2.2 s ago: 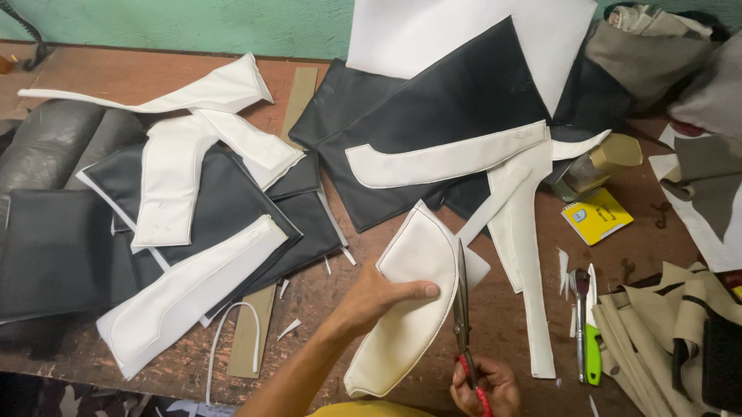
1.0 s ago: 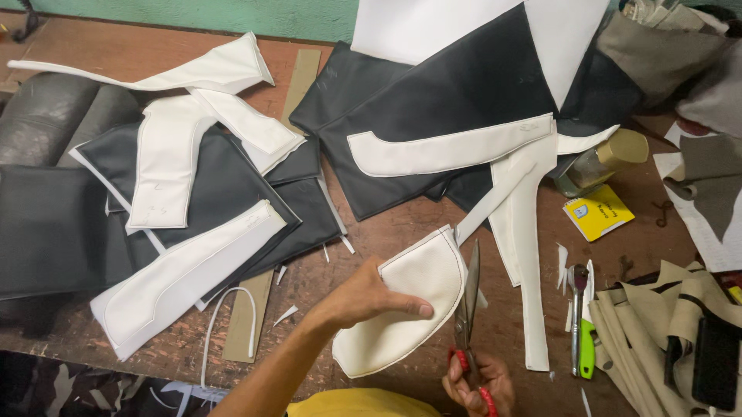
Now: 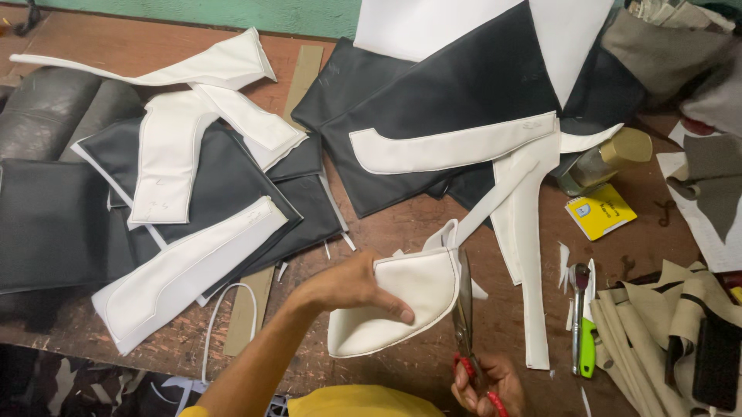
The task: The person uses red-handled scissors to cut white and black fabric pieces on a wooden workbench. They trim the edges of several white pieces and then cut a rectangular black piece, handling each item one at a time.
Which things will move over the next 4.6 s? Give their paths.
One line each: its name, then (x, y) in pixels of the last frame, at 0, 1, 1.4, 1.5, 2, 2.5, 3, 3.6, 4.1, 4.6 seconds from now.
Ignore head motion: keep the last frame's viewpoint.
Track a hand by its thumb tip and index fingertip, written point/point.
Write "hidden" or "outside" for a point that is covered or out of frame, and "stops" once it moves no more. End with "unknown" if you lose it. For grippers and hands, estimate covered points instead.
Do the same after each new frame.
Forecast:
red-handled scissors: (466, 344) (477, 340) (514, 355) (528, 365) (506, 363) (458, 347) (408, 319) (465, 315) (454, 301) (454, 311)
white stitched fabric piece with narrow tail: (397, 302) (393, 292) (417, 77) (426, 45) (355, 127) stops
white stitched fabric piece with wide tapered backing: (188, 273) (188, 273) (188, 273) (188, 273) (188, 273) (188, 273) (188, 273) (209, 266) (336, 322) (334, 269)
long white fabric offcut with loop: (467, 225) (457, 229) (437, 258) (437, 258) (377, 301) outside hidden hidden hidden hidden
left hand: (405, 323)/(406, 298) (403, 311)/(413, 261) outside (434, 53)/(395, 25) (374, 333)/(384, 311) outside (399, 340)/(399, 320) (303, 237)/(297, 215) (348, 294)/(326, 267) (291, 233)/(274, 203)
right hand: (485, 402)/(463, 385) (480, 392)/(470, 380) (503, 379)/(496, 371) (503, 383)/(499, 379) (496, 393)/(491, 390) (452, 376)/(451, 371) (404, 359)/(401, 345) (442, 347)/(442, 338) (438, 338)/(443, 330) (429, 340)/(436, 334)

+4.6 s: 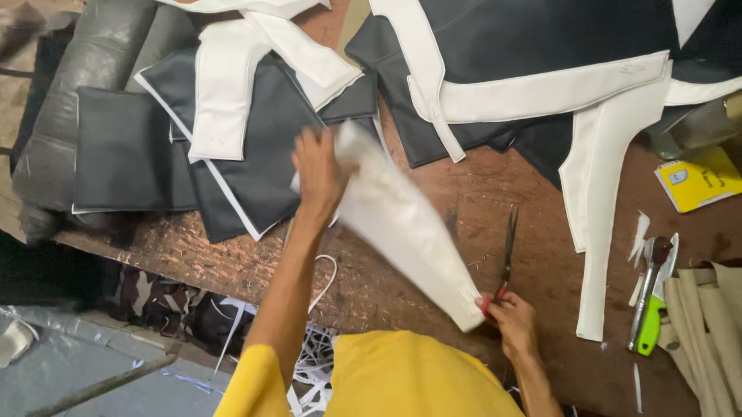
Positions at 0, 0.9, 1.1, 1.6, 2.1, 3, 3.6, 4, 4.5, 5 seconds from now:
red-handled scissors: (506, 272) (519, 358) (560, 376) (576, 404) (546, 358) (516, 349) (513, 348) (511, 335) (512, 323) (519, 315)
white stitched fabric piece with wide tapered backing: (394, 220) (439, 192) (442, 187) (440, 185) (437, 180) (445, 188) (444, 188) (450, 193) (456, 198) (466, 206)
left hand: (353, 181)/(339, 150) (472, 280)/(475, 275) (477, 282)/(478, 275) (481, 283)/(480, 275) (478, 284)/(477, 277) (490, 289)/(491, 280) (489, 290)/(489, 282) (492, 299)/(494, 292) (497, 309)/(500, 304) (500, 325)/(506, 320)
right hand: (477, 296)/(484, 291) (520, 392)/(509, 387) (537, 408)/(529, 398) (564, 412)/(560, 403) (543, 396)/(538, 385) (526, 375)/(514, 378) (522, 379)/(513, 380) (519, 368)/(511, 368) (517, 353)/(510, 355) (523, 341)/(517, 343)

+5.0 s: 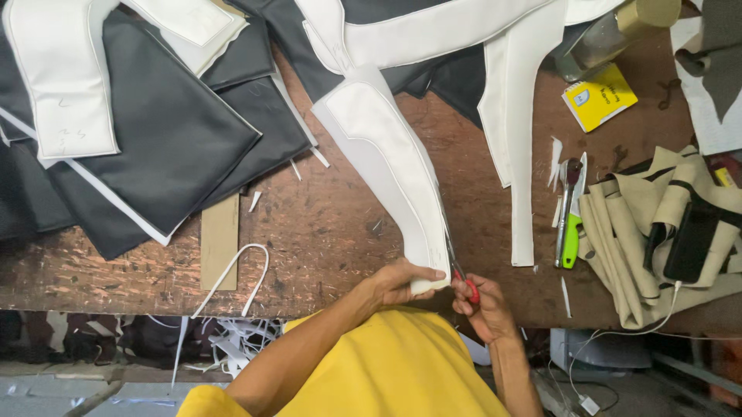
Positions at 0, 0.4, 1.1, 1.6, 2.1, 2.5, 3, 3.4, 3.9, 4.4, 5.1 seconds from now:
red-handled scissors: (456, 261) (460, 246) (461, 224) (460, 224) (468, 224) (467, 214) (470, 213) (474, 205) (485, 201) (492, 205) (502, 209)
white stitched fabric piece with wide tapered backing: (391, 168) (404, 177) (416, 186) (433, 153) (416, 129) (427, 120) (432, 116) (439, 124) (445, 137) (444, 146) (438, 157)
left hand: (440, 275)/(445, 268) (443, 291)/(446, 281) (441, 309)/(443, 299) (406, 222)/(399, 191) (397, 123)/(402, 90) (416, 126)/(411, 90) (421, 127)/(415, 91) (426, 147)/(418, 100) (427, 168)/(418, 105) (417, 184)/(416, 117) (403, 195)/(409, 130)
right hand: (463, 283)/(458, 286) (468, 270)/(465, 272) (471, 250)/(466, 251) (478, 257)/(465, 256) (469, 264)/(461, 255) (468, 260)/(455, 243) (473, 254)/(460, 252) (468, 251)/(463, 247) (476, 251)/(469, 250) (482, 259)/(476, 255) (496, 252)/(488, 256)

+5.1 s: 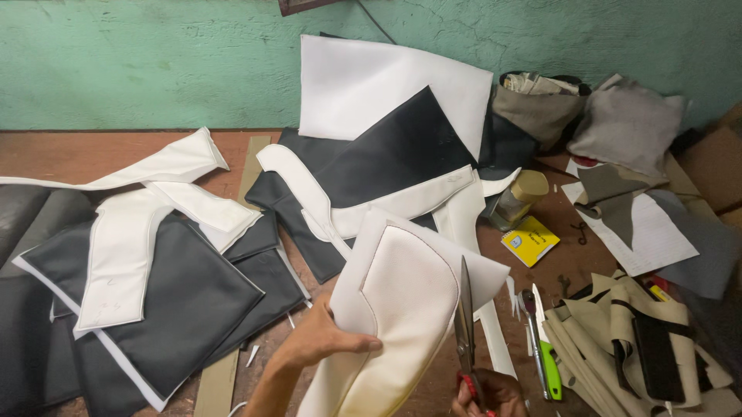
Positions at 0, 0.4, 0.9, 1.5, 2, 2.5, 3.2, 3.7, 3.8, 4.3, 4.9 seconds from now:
red-handled scissors: (467, 351) (466, 356) (447, 360) (461, 366) (462, 369) (465, 378) (461, 371) (458, 367) (459, 369) (458, 370) (451, 358)
white stitched fabric piece with wide tapered backing: (398, 313) (379, 315) (387, 310) (372, 352) (372, 354) (356, 346) (349, 332) (356, 338) (357, 337) (358, 352) (364, 358)
left hand: (374, 344)/(376, 294) (354, 347)/(360, 317) (371, 318)/(369, 289) (383, 334)/(382, 311) (381, 336)/(380, 315) (374, 331)/(372, 311) (374, 327)/(375, 308) (380, 337)/(387, 315) (379, 338)/(389, 316) (381, 358)/(397, 330) (381, 357)/(389, 333)
right hand: (471, 394)/(466, 399) (475, 401)/(473, 403) (463, 412)/(457, 408) outside/(456, 382) (480, 392)/(457, 404) outside/(470, 412) outside outside/(465, 416) outside/(464, 416) outside/(460, 415) outside/(455, 414)

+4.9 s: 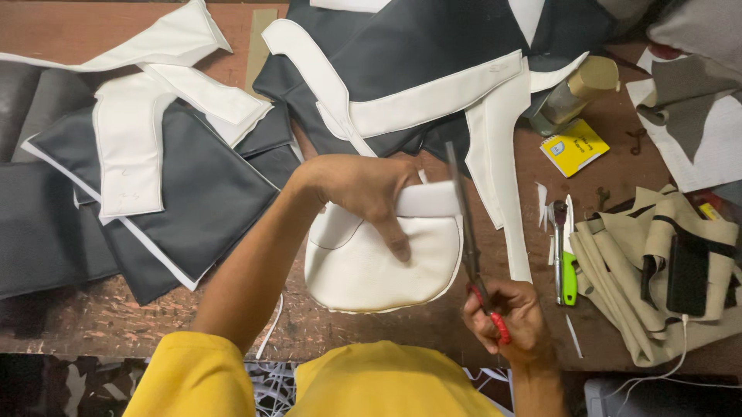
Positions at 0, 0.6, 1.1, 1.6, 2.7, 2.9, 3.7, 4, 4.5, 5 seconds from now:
red-handled scissors: (474, 261) (505, 253) (414, 293) (422, 287) (426, 279) (429, 278) (428, 282) (427, 292) (430, 290) (436, 289)
white stitched fabric piece with wide tapered backing: (385, 255) (284, 48) (362, 171) (379, 175) (386, 189) (389, 193) (383, 195) (395, 210) (396, 208) (403, 211)
left hand: (405, 254)/(413, 231) (244, 110)/(228, 101) (375, 239)/(372, 236) (403, 248)/(401, 245) (412, 266)/(409, 263) (416, 270)/(413, 266) (392, 268)/(394, 261) (384, 288)/(385, 273) (403, 284)/(402, 272) (411, 291)/(409, 278)
right hand: (484, 321)/(473, 311) (500, 295)/(491, 288) (424, 319)/(424, 326) (432, 314)/(426, 321) (434, 308)/(429, 313) (436, 305)/(430, 309) (445, 310)/(438, 318) (446, 317)/(439, 327) (443, 314)/(431, 323) (445, 315)/(435, 322)

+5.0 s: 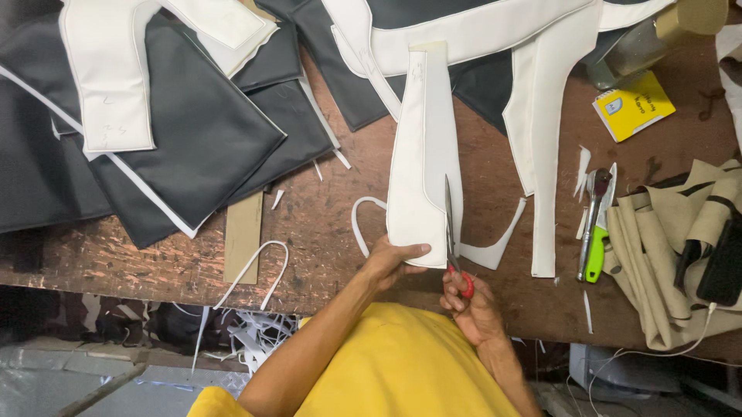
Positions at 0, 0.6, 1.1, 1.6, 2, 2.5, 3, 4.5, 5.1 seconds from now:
red-handled scissors: (452, 247) (432, 267) (429, 268) (429, 268) (436, 269) (441, 277) (442, 268) (469, 304) (466, 312)
white stitched fabric piece with wide tapered backing: (424, 160) (419, 192) (418, 191) (418, 194) (424, 199) (430, 206) (427, 202) (431, 208) (431, 219)
left hand: (426, 247)/(424, 233) (377, 265)/(384, 236) (375, 265)/(380, 232) (376, 256)/(383, 233) (400, 230)/(400, 211) (410, 246)/(409, 225) (415, 226)/(414, 201) (432, 216)/(416, 180) (416, 201)/(416, 183)
right hand: (460, 275)/(447, 280) (459, 295)/(447, 305) (456, 298)/(442, 305) (454, 301)/(444, 308) (456, 302)/(449, 309) (462, 307)/(452, 314) (457, 308)/(452, 307) (456, 296)/(440, 282) (451, 306)/(444, 295)

